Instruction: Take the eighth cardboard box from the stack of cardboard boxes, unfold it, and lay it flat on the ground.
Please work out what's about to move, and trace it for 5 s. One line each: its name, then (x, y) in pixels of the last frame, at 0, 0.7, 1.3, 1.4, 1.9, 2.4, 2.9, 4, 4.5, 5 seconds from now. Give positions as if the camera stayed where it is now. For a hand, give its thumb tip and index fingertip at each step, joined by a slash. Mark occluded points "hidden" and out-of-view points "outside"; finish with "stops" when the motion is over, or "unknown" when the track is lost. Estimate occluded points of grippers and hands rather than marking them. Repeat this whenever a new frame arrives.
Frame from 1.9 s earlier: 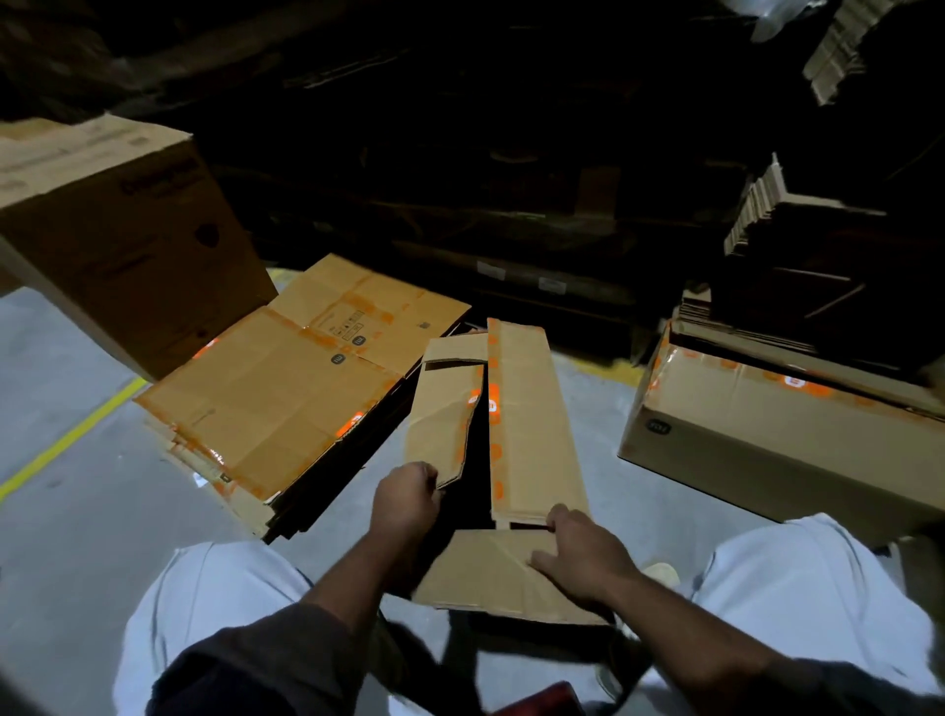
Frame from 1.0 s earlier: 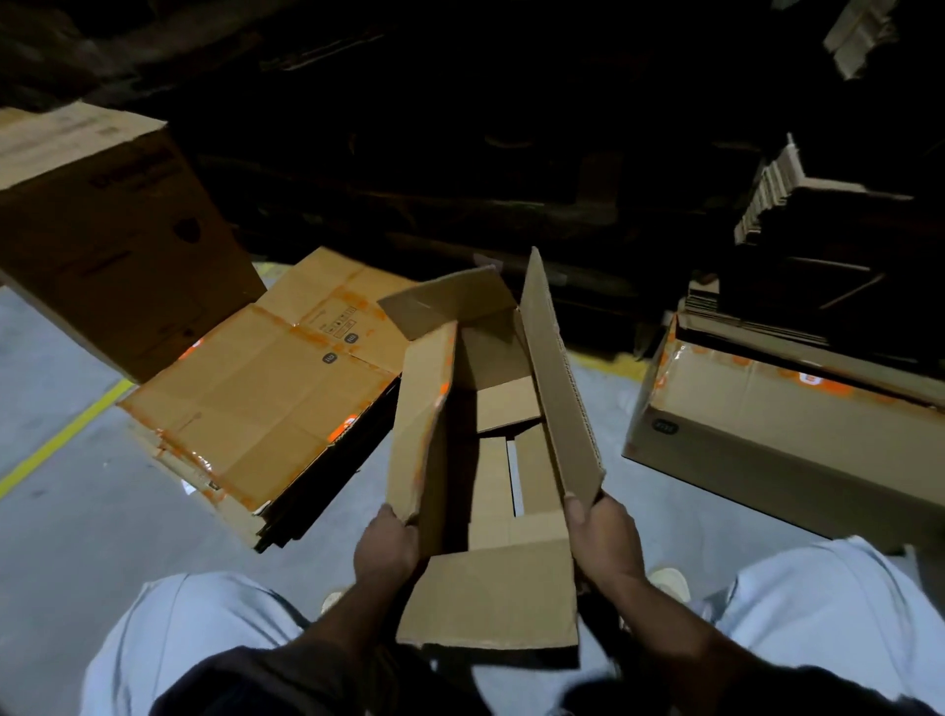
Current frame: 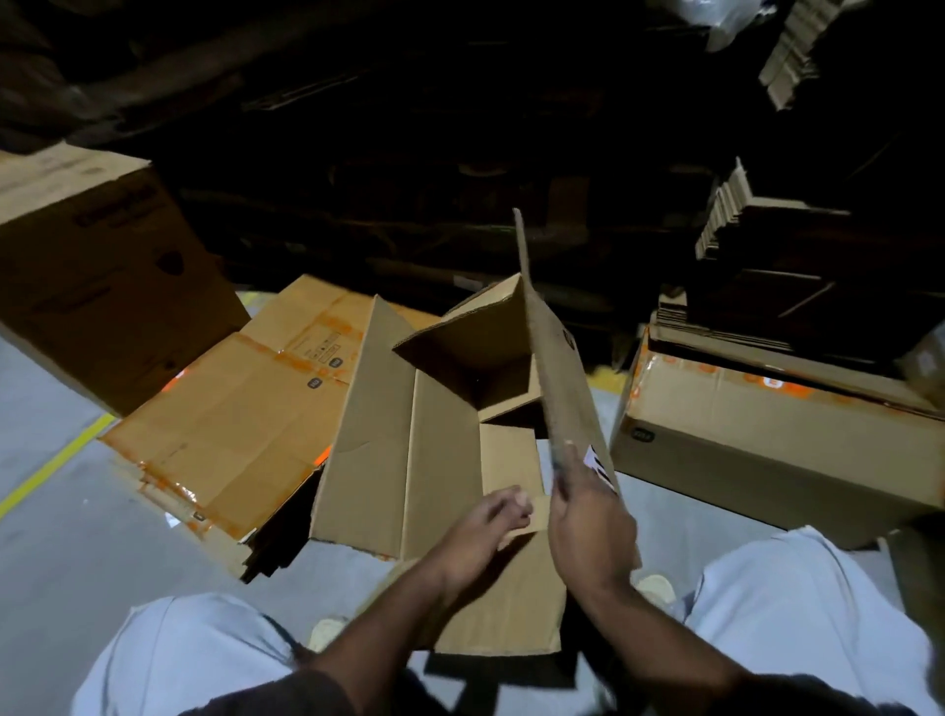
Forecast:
cardboard box with orange tape, hazard label and yellow sticker: (472, 458) (499, 466) (496, 437) (501, 440) (468, 422) (477, 446) (451, 469) (467, 450) (450, 421) (448, 437)
left hand: (533, 497)/(526, 495) (457, 455)/(466, 473) (414, 494)/(425, 499) (414, 503)/(415, 504) (535, 511)/(505, 438) (450, 451)/(465, 492) (421, 471)/(429, 476) (510, 425)/(474, 405) (550, 496)/(470, 435) (428, 493)/(436, 496)
right hand: (561, 484)/(569, 447) (646, 431)/(642, 470) (606, 499)/(598, 497) (605, 499)/(600, 504) (564, 457)/(568, 448) (503, 455)/(497, 432) (487, 522)/(482, 449) (497, 473)/(497, 441) (508, 401)/(497, 378) (526, 361)/(531, 380)

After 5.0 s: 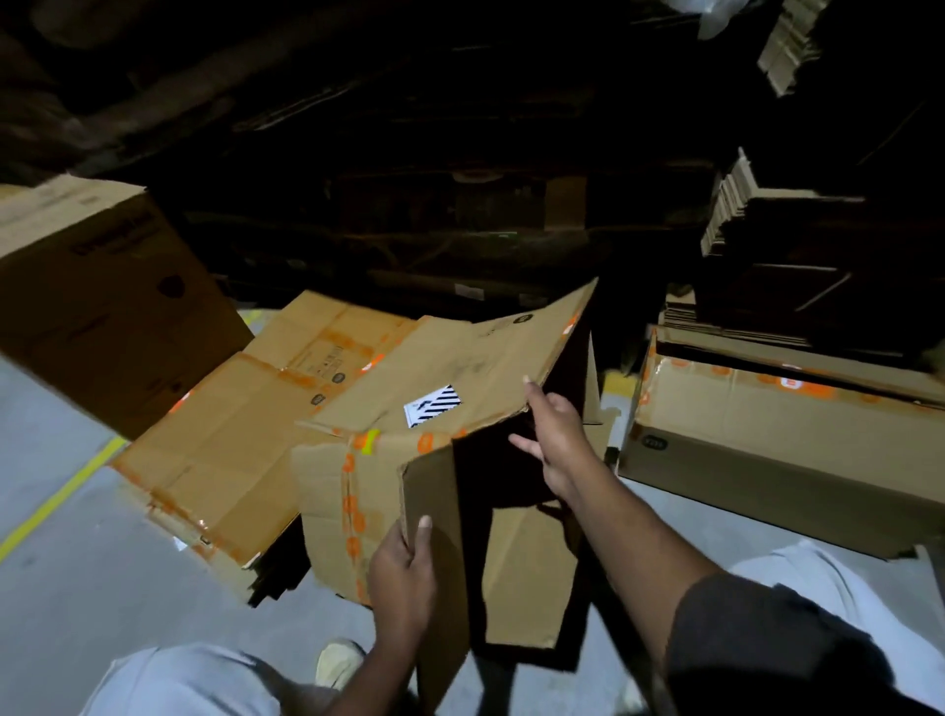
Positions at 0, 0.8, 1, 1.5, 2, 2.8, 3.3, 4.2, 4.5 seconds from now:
cardboard box with orange tape, hazard label and yellow sticker: (443, 458) (427, 463) (428, 452) (437, 502) (383, 509) (315, 448) (287, 415) (283, 425) (268, 406)
left hand: (423, 518)/(433, 520) (382, 546)/(371, 611) (383, 535)/(416, 551) (377, 572)/(378, 615) (314, 597)/(311, 617) (221, 592)/(231, 591) (224, 530)/(225, 532) (234, 521)/(236, 531) (216, 496)/(220, 504)
right hand: (522, 375)/(529, 393) (482, 489)/(472, 493) (481, 468)/(471, 471) (499, 520)/(517, 488) (476, 466)/(481, 496) (450, 468)/(464, 489) (404, 426)/(427, 421) (362, 443)/(370, 444) (346, 423)/(352, 421)

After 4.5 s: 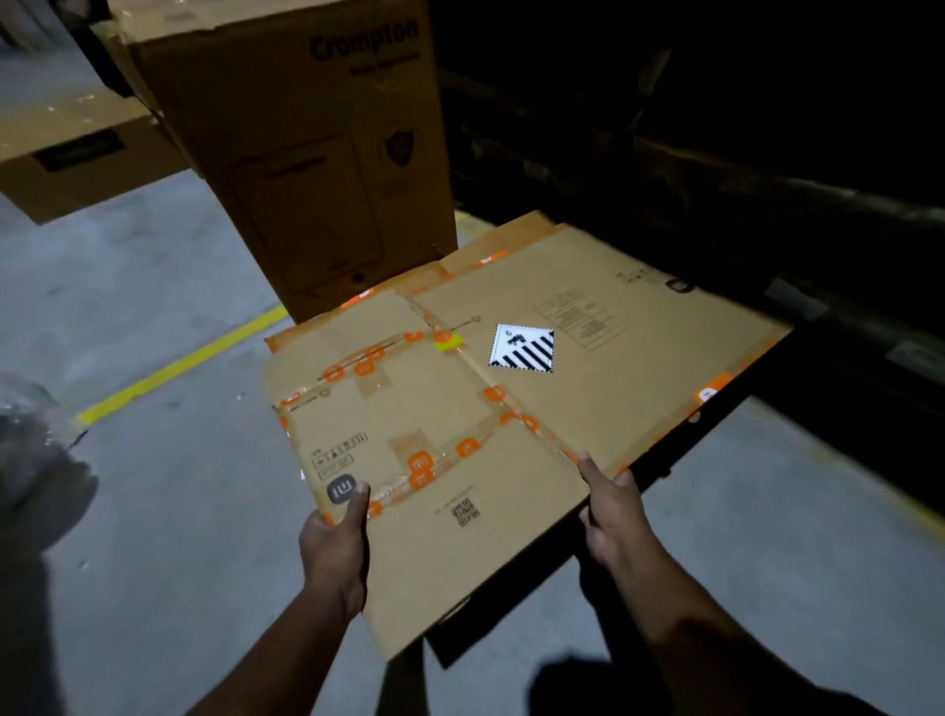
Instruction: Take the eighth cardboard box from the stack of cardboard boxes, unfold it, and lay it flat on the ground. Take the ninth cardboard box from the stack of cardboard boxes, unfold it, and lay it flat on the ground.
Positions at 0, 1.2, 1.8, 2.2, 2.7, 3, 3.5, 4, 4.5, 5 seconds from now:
cardboard box with orange tape, hazard label and yellow sticker: (487, 391) (489, 413) stops
left hand: (368, 488)/(368, 496) (650, 530)/(603, 482) unknown
right hand: (574, 455)/(584, 456) (738, 557)/(718, 538) unknown

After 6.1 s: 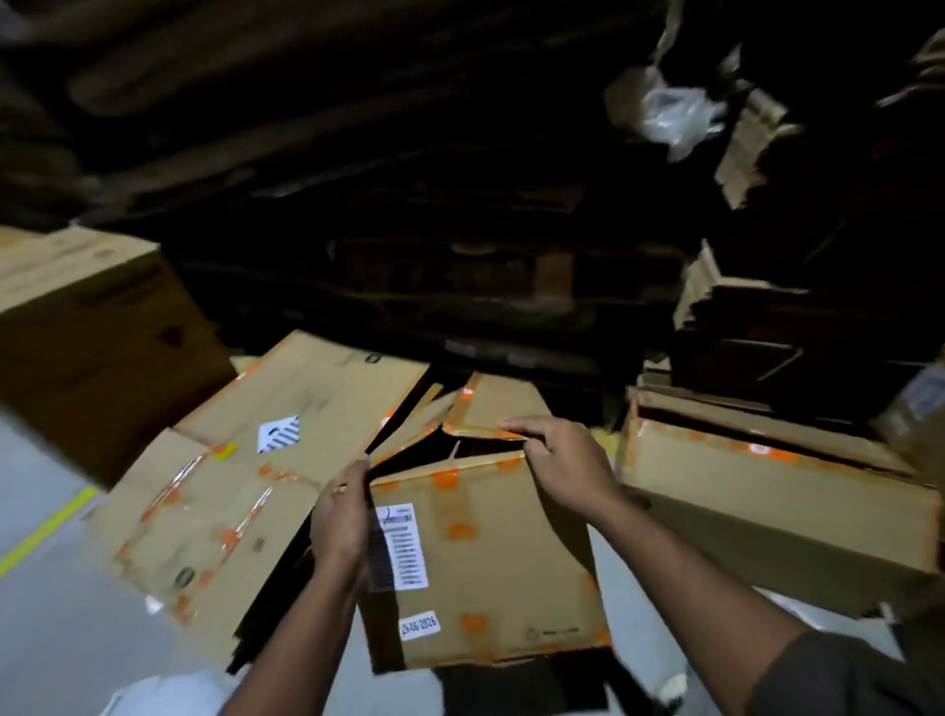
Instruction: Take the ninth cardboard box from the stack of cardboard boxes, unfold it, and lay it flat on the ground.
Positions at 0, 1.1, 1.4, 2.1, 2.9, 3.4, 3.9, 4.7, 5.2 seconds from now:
cardboard box with orange tape and white barcode label: (480, 517) (456, 548) (487, 509) (469, 538) (451, 531) (460, 521) (477, 544) (492, 561) (478, 538)
left hand: (360, 453)/(372, 472) (388, 539)/(355, 521) (406, 557)/(411, 566) (440, 663)/(443, 672) (438, 681)/(389, 601) (424, 622)/(384, 566) (368, 585)/(376, 572) (438, 517)/(407, 510) (402, 556)/(390, 584)
right hand: (529, 441)/(498, 428) (564, 525)/(554, 534) (577, 444)/(561, 452) (467, 638)/(473, 582) (448, 616)/(465, 566) (444, 555)/(461, 540) (466, 553)/(499, 540) (495, 626)/(516, 605) (481, 625)/(493, 620)

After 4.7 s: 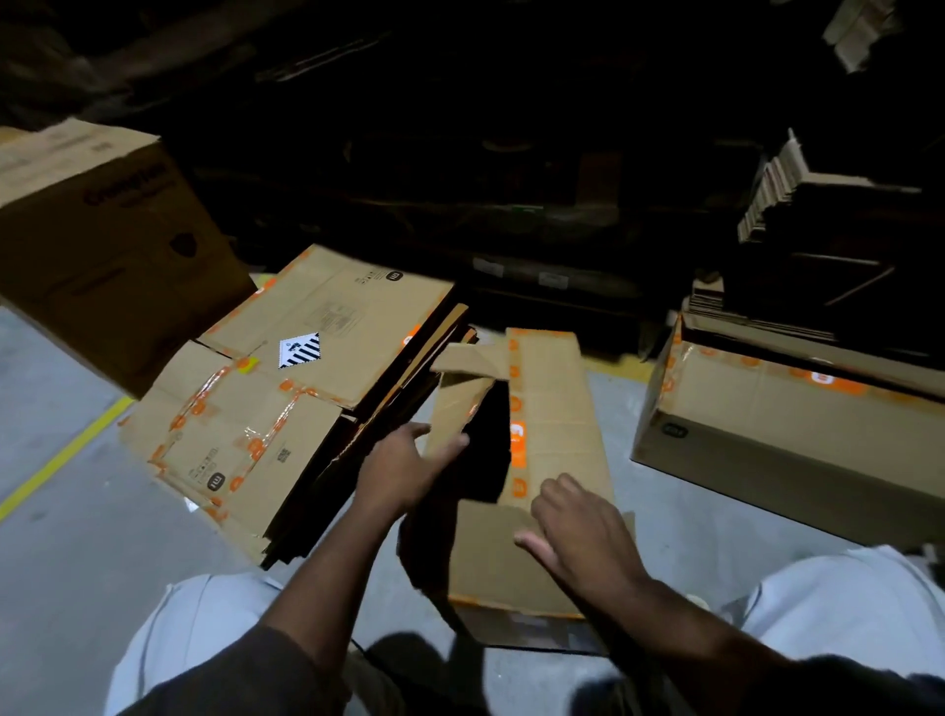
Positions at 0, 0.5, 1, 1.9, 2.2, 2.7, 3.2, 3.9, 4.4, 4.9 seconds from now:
cardboard box with orange tape and white barcode label: (517, 480) (502, 458) (511, 424) (487, 437) (483, 418) (511, 412) (515, 427) (574, 393) (526, 417) (491, 422)
left hand: (460, 432)/(427, 425) (422, 471)/(409, 498) (428, 444)/(423, 460) (516, 519)/(502, 521) (571, 486)/(563, 477) (505, 430)/(517, 450) (420, 480)/(424, 499) (473, 416)/(480, 420) (436, 509)/(403, 506) (519, 493)/(508, 464)
right hand: (518, 544)/(543, 525) (504, 542)/(518, 538) (529, 528)/(543, 522) (530, 545)/(560, 529) (544, 493)/(549, 477) (655, 453)/(669, 470) (639, 519)/(636, 529) (742, 458)/(756, 462) (641, 495)/(649, 487) (511, 479)/(522, 445)

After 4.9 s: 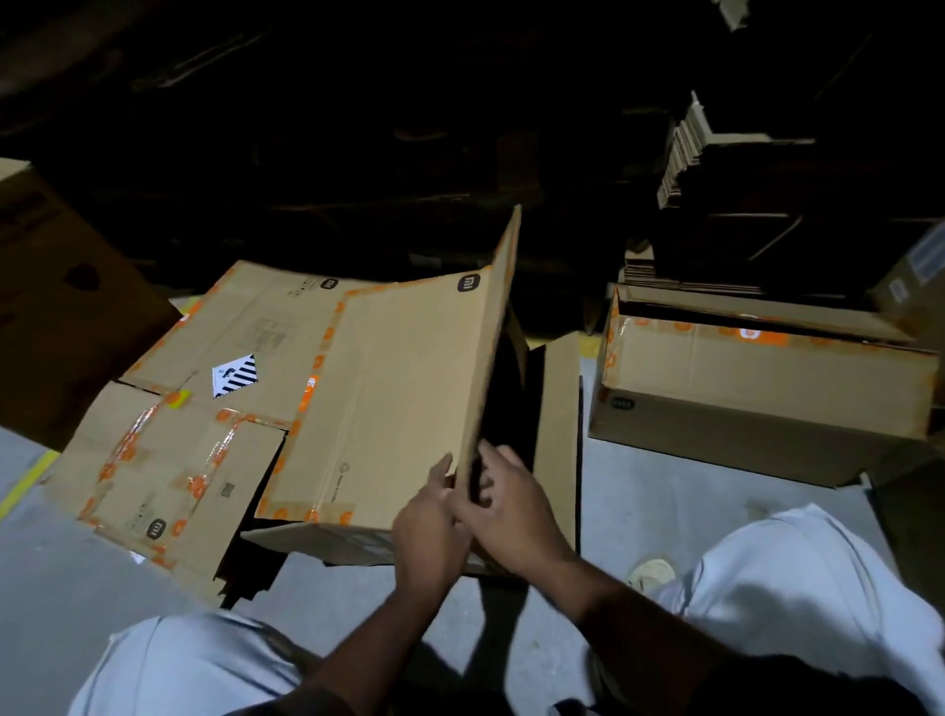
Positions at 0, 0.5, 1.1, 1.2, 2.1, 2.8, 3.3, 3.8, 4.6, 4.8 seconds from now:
cardboard box with orange tape and white barcode label: (421, 428) (419, 429) (426, 412) (427, 409) (422, 415) (445, 410) (460, 393) (461, 399) (409, 408) (416, 426)
left hand: (461, 495)/(448, 467) (350, 455)/(343, 460) (351, 432)/(347, 446) (370, 415)/(371, 430) (398, 413)/(412, 434) (466, 461)/(465, 516) (478, 420)/(480, 428) (485, 443)/(473, 453) (373, 477)/(393, 490) (382, 483)/(380, 489)
right hand: (441, 486)/(455, 448) (469, 483)/(468, 428) (486, 498)/(503, 474) (491, 523)/(495, 508) (426, 481)/(426, 473) (520, 371)/(525, 367) (504, 348)/(517, 360) (535, 400)/(535, 387) (517, 338)/(524, 344) (520, 409)/(527, 405)

